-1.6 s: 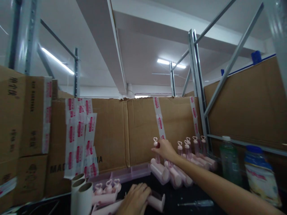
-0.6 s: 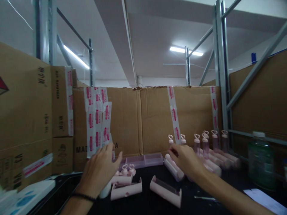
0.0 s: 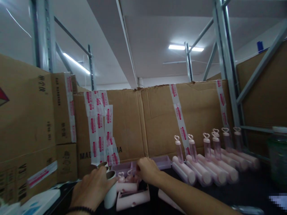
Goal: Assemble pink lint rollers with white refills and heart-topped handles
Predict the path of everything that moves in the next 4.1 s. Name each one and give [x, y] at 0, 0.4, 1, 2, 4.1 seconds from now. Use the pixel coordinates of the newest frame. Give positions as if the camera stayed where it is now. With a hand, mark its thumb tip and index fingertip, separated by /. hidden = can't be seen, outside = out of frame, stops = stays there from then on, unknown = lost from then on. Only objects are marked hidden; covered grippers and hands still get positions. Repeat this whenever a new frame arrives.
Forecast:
white refill roll: [111, 189] [107, 173] [112, 178] [124, 193] [87, 186]
round pink end plug: hidden [149, 178] hidden [146, 170] [133, 174]
left hand: [116, 174]/[107, 177] [115, 158]/[106, 161] [127, 156]/[123, 156] [148, 180]/[143, 160] [109, 164]/[107, 166]
right hand: [136, 172]/[139, 170] [148, 171]/[150, 170] [141, 180]/[140, 180] [144, 164]/[145, 169] [138, 178]/[136, 175]

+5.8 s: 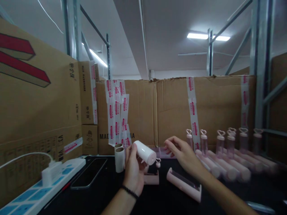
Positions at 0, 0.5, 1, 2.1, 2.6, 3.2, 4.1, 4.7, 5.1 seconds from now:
white refill roll: [144, 152] [146, 162] [150, 167] [157, 186] [156, 186] [155, 186] [155, 188] [152, 187] [154, 184]
pink roller frame: [183, 186] [182, 186] [178, 172] [176, 175] [178, 175] [178, 175] [179, 184] [177, 184] [180, 165]
translucent pink handle tube: [185, 179] [176, 175] hidden [172, 177] [174, 177] [173, 176] [173, 181] [171, 179] [178, 159]
round pink end plug: [152, 159] [150, 176] [153, 182] hidden hidden hidden hidden hidden hidden
left hand: [137, 144]/[137, 146] [142, 149]/[143, 150] [147, 151]/[147, 152] [171, 160]/[167, 162] [169, 160]/[166, 160] [170, 159]/[167, 162] [174, 165]/[169, 166] [170, 165]/[167, 165] [169, 157]/[167, 155]
right hand: [167, 144]/[165, 148] [176, 189]/[177, 176] [176, 169]/[178, 172] [169, 152]/[164, 159] [170, 151]/[167, 159] [173, 151]/[169, 155] [169, 152]/[168, 163] [168, 151]/[169, 162] [181, 142]/[179, 148]

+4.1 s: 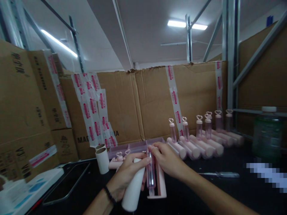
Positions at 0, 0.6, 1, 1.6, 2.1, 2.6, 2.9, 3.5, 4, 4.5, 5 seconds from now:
white refill roll: [134, 186] [131, 185] [134, 182] [129, 176] [127, 175] [128, 173] [130, 172] [129, 173] [126, 172] [130, 171] [130, 165]
pink roller frame: [160, 174] [159, 175] [160, 157] [146, 150] [146, 150] [146, 148] [146, 148] [148, 152] [138, 145] [152, 137] [149, 167]
translucent pink handle tube: [151, 174] [149, 174] [155, 152] [145, 143] [146, 143] [145, 142] [146, 140] [155, 146] [154, 167] [157, 168] [157, 168]
left hand: [153, 158]/[151, 159] [150, 159]/[148, 159] [148, 151]/[148, 149] [141, 147]/[140, 147] [139, 147]/[140, 151] [139, 147]/[139, 146] [140, 145]/[136, 139] [141, 148]/[137, 136] [131, 142]/[130, 135] [131, 141]/[130, 137] [127, 145]/[130, 144]
right hand: [149, 145]/[149, 157] [147, 145]/[149, 156] [159, 133]/[159, 140] [156, 138]/[158, 135] [156, 142]/[155, 134] [156, 141]/[157, 135] [156, 139]/[157, 137] [162, 145]/[165, 145] [164, 172]/[160, 161] [161, 132]/[160, 135] [148, 151]/[149, 152]

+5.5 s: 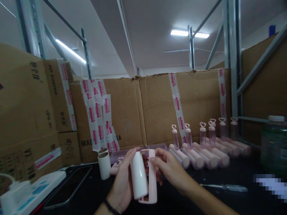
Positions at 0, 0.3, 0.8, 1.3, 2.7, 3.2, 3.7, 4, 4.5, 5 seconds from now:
white refill roll: [139, 175] [138, 176] [141, 182] [141, 182] [146, 187] [136, 167] [131, 165] stops
pink roller frame: [152, 177] [150, 178] [152, 185] [152, 186] [155, 190] [145, 166] [140, 164] stops
translucent pink handle tube: [159, 176] [159, 176] [159, 176] [159, 176] [159, 176] [159, 176] [157, 155] [158, 154] [156, 157] [155, 158]
left hand: [138, 150]/[140, 150] [138, 150]/[141, 149] [145, 154]/[146, 152] [147, 152]/[150, 151] [141, 152]/[148, 145] [142, 152]/[146, 153] [135, 151]/[138, 153] [136, 150]/[136, 152] [140, 150]/[138, 151] [140, 151]/[138, 152]
right hand: [150, 158]/[151, 161] [148, 161]/[149, 161] [148, 156]/[149, 163] [151, 154]/[149, 161] [152, 158]/[147, 161] [158, 151]/[158, 153] [160, 161]/[160, 158] [157, 159]/[156, 153] [155, 163]/[154, 157] [152, 163]/[150, 157]

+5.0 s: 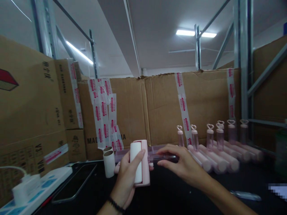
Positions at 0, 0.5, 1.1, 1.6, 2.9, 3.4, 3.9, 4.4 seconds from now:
white refill roll: [136, 163] [139, 163] [141, 177] [144, 193] [122, 179] [122, 183] [121, 185] [120, 187]
pink roller frame: [145, 163] [149, 162] [164, 200] [131, 194] [131, 165] [131, 169] [130, 173] outside
translucent pink handle tube: [162, 158] [166, 154] [165, 163] [132, 156] [159, 167] [162, 171] [161, 173] [160, 176]
pink heart-topped cap: [152, 167] [152, 167] [152, 167] hidden [170, 163] [171, 166] [171, 168] [170, 170]
left hand: [146, 150]/[143, 151] [144, 148]/[145, 151] [173, 179]/[172, 163] [139, 146]/[143, 156] [167, 172]/[162, 169] [171, 177]/[165, 172] [171, 178]/[165, 176] [170, 181]/[164, 180]
right hand: [158, 163]/[156, 157] [163, 160]/[164, 151] [162, 154]/[164, 155] [149, 163]/[148, 161] [169, 159]/[175, 165] [170, 162]/[175, 168] [168, 165]/[175, 170] [168, 167]/[175, 175]

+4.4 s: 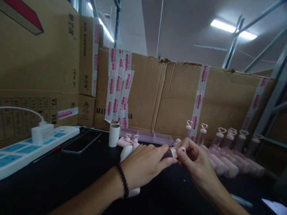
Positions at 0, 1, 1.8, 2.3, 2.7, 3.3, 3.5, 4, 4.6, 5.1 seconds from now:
white refill roll: [126, 153] [125, 149] [136, 131] [143, 136] [148, 139] [156, 143] [156, 143] [157, 149] [157, 157] [167, 149]
pink roller frame: [134, 191] [135, 140] [129, 128] [135, 133] [140, 136] [148, 140] [148, 138] [151, 142] [156, 146] [168, 143]
translucent pink handle tube: [167, 154] [164, 148] [120, 117] [123, 124] [129, 127] [137, 128] [137, 126] [141, 128] [153, 131] [170, 132]
pink heart-topped cap: [177, 152] [172, 147] [106, 106] [110, 118] [115, 122] [120, 121] [120, 117] [128, 116] [149, 114] [172, 119]
translucent pink roller cover: [163, 140] [163, 140] [158, 135] [167, 138] [165, 145] [166, 148] [164, 146] [159, 150] [158, 158] [166, 149]
left hand: [176, 161]/[166, 159] [170, 152]/[164, 149] [124, 110]/[120, 112] [127, 119]/[126, 121] [132, 124]/[134, 126] [138, 124]/[138, 126] [140, 120]/[137, 122] [147, 123]/[143, 124] [149, 124]/[149, 120] [139, 135]/[140, 136]
right hand: [177, 148]/[181, 157] [176, 141]/[172, 152] [163, 139]/[160, 137] [169, 130]/[167, 132] [167, 133]/[163, 135] [171, 134]/[158, 135] [170, 134]/[161, 135] [163, 136]/[161, 138] [163, 150]/[163, 136] [172, 148]/[173, 146]

